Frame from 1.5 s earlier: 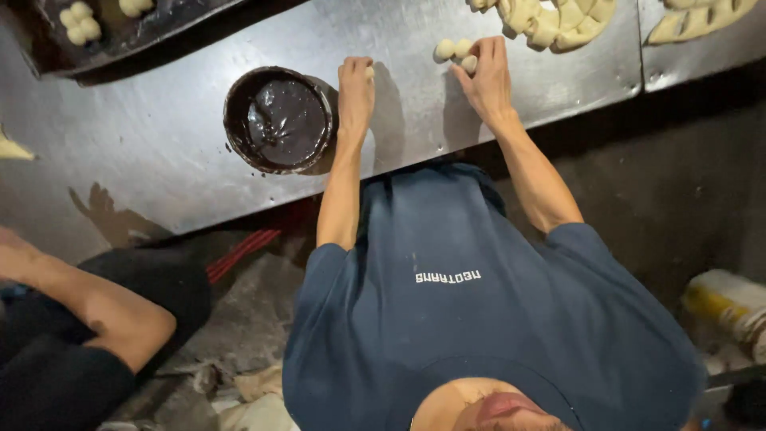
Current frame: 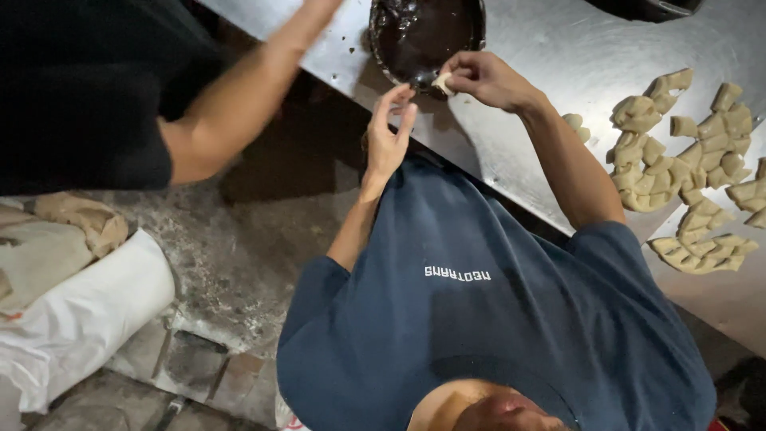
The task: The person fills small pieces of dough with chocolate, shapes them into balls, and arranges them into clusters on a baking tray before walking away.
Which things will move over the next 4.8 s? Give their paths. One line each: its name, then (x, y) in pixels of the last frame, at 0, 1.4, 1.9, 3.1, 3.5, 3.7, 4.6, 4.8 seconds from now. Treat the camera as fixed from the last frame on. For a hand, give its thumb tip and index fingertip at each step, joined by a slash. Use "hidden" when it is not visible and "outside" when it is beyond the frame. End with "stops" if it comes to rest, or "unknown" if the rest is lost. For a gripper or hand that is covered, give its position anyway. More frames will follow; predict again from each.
small dough ball: (443, 83) (478, 153) (487, 148) hidden hidden hidden (591, 174) (589, 176)
small dough ball: hidden (534, 168) (534, 168) (534, 168) (534, 168) (534, 168) (557, 176) (548, 172)
small dough ball: (572, 122) (572, 122) (572, 122) (572, 122) (572, 122) (572, 122) (572, 122) (654, 189)
small dough ball: (582, 134) (582, 134) (582, 134) (582, 134) (582, 134) (582, 134) (582, 134) (664, 200)
left hand: (409, 106)/(406, 88) (455, 146)/(462, 127) (453, 147)/(462, 129) (428, 133)/(429, 111) (479, 156)/(486, 136) (480, 175)/(490, 151) (534, 168)/(563, 143) (531, 165)/(569, 145)
right hand: (449, 83)/(444, 78) (468, 159)/(475, 143) (473, 154)/(480, 143) (474, 145)/(480, 140) (477, 167)/(486, 155) (504, 152)/(513, 149) (546, 187)/(579, 177) (549, 174)/(571, 158)

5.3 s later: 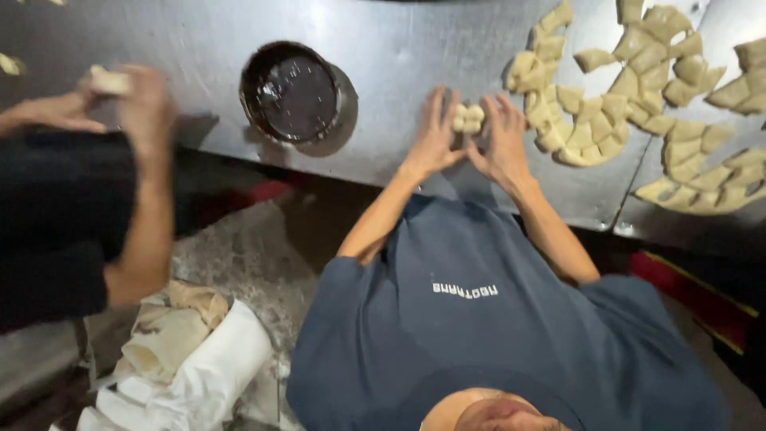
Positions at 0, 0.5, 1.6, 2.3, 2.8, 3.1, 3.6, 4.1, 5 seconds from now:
small dough ball: (461, 125) hidden hidden outside stops
small dough ball: (473, 126) hidden hidden outside stops
small dough ball: (462, 111) hidden hidden outside stops
small dough ball: (475, 114) hidden hidden outside stops
small dough piece: hidden hidden hidden (396, 87) (411, 77) (420, 71) stops
small dough piece: hidden hidden hidden hidden hidden (537, 109) (466, 85) (378, 89) hidden
left hand: (468, 142)/(460, 95) outside outside (416, 88)/(406, 83) (423, 73)/(418, 61) (469, 106)/(475, 72) (465, 98)/(468, 86) (387, 105)/(381, 89) (390, 112)/(388, 101)
right hand: (471, 142)/(486, 101) (470, 91)/(469, 69) (448, 90)/(453, 79) (585, 49)/(585, 44) (471, 116)/(475, 103) (475, 99)/(481, 79) (644, 101)/(651, 93) (424, 58)/(427, 26) (436, 113)/(441, 105)

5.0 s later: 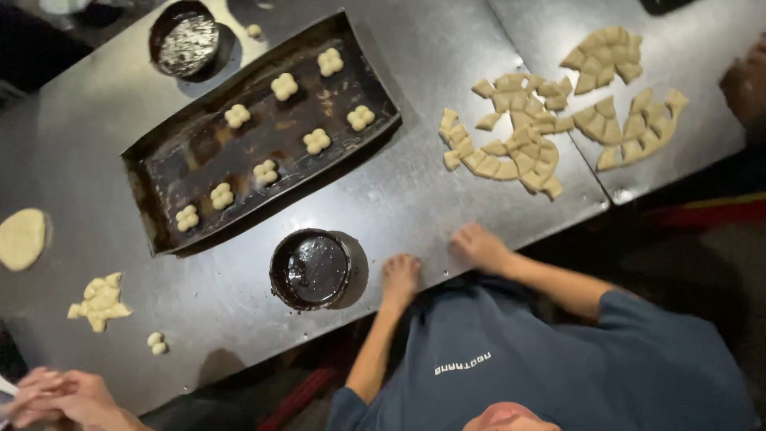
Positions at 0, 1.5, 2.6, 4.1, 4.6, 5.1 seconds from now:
small dough piece: hidden (465, 161) hidden (334, 227) stops
small dough piece: hidden hidden hidden (399, 221) (363, 253) (302, 289)
left hand: (415, 261)/(410, 254) (464, 169)/(459, 161) (418, 231)/(411, 229) (401, 225)/(396, 215) (357, 258)/(353, 256) (321, 304)/(317, 297)
right hand: (451, 244)/(451, 237) (475, 126)/(476, 123) (475, 197)/(476, 194) (411, 224)/(407, 218) (364, 247)/(359, 244) (309, 288)/(303, 284)

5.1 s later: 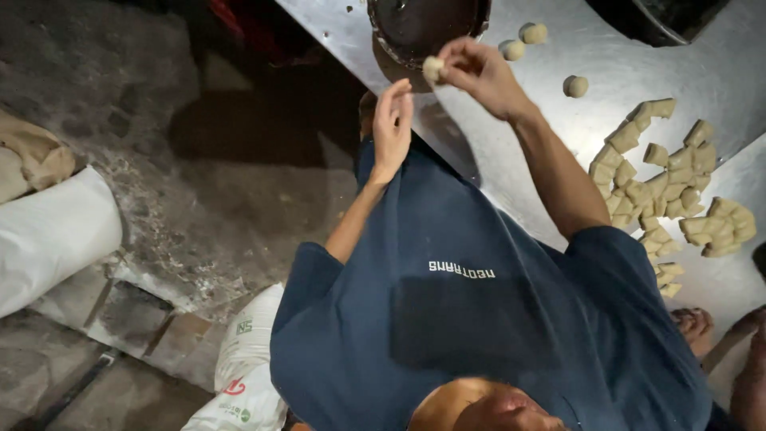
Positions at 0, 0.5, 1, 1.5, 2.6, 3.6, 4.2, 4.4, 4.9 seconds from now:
small dough piece: (433, 69) (448, 88) (461, 105) (542, 148) (524, 145) hidden hidden hidden (561, 165)
left hand: (411, 101)/(411, 86) (392, 82)/(397, 71) (450, 90)/(451, 63) (524, 152)/(542, 117) (517, 149)/(520, 140) (520, 129)/(531, 108) (563, 118)/(574, 104) (586, 107)/(602, 92) (574, 89)/(578, 74)
right hand: (442, 81)/(439, 66) (432, 65)/(429, 58) (477, 98)/(469, 91) (527, 164)/(538, 150) (531, 153)/(536, 148) (494, 150)/(508, 131) (538, 127)/(550, 114) (536, 150)/(547, 137) (547, 163)/(565, 153)

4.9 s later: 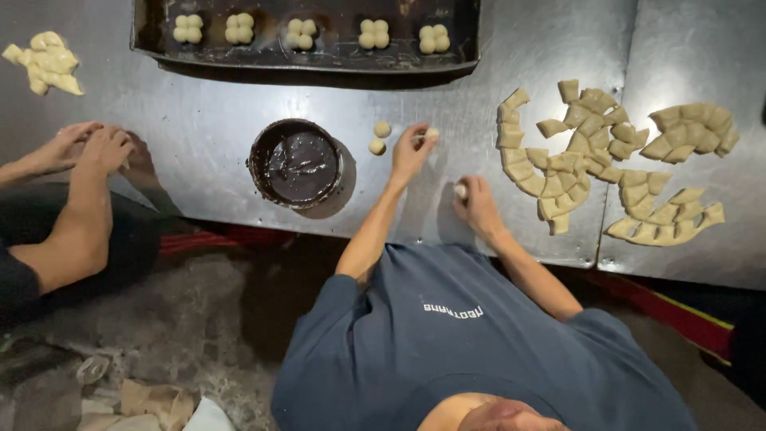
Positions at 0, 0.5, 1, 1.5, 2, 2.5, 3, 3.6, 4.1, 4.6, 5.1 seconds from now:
small dough piece: (431, 134) (377, 183) (349, 210) (355, 210) (362, 209) (392, 209) (419, 213) (414, 213) (432, 204) (437, 205) (442, 206)
small dough piece: (461, 190) (440, 161) stops
left hand: (432, 138)/(429, 128) (373, 192)/(368, 183) (330, 221)/(333, 214) (313, 223)/(305, 212) (338, 209)/(325, 190) (366, 238)/(363, 188) (410, 226)/(401, 200) (409, 220)/(408, 213) (407, 206)/(402, 193) (381, 205)/(377, 195) (376, 199)/(375, 192)
right hand: (457, 194)/(460, 180) (374, 195)/(366, 180) (342, 198)/(338, 202) (325, 200)/(323, 195) (357, 202)/(354, 204) (400, 225)/(393, 206) (422, 215)/(423, 208) (418, 214)/(416, 210) (442, 223)/(435, 211) (432, 190)/(431, 183) (428, 195)/(428, 189)

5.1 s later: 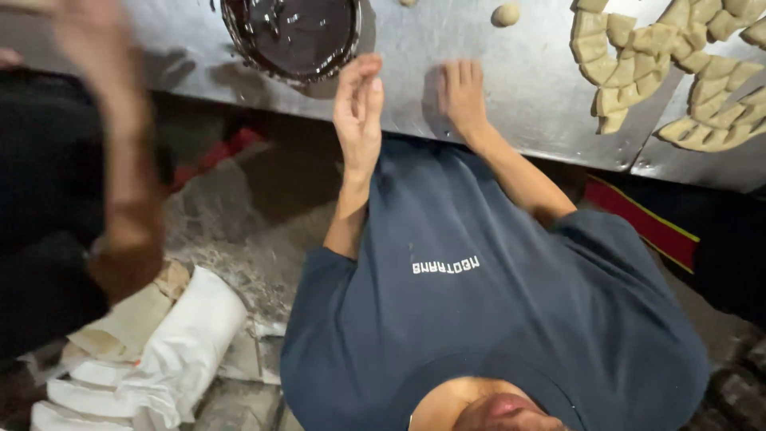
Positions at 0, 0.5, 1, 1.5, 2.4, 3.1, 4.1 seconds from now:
small dough piece: (464, 97) (471, 99) (494, 17) (476, 15) (476, 15) (476, 15) hidden
left hand: (378, 84)/(377, 72) (390, 91)/(392, 79) (378, 99)/(380, 89) (413, 121)/(394, 81) (345, 135)/(351, 98) (314, 169)/(288, 150) (401, 180)/(401, 176)
right hand: (448, 73)/(450, 64) (464, 105)/(473, 86) (478, 42)/(478, 17) (454, 117)/(471, 79) (361, 303)/(357, 309) (359, 298)/(356, 294) (360, 256)/(359, 254)

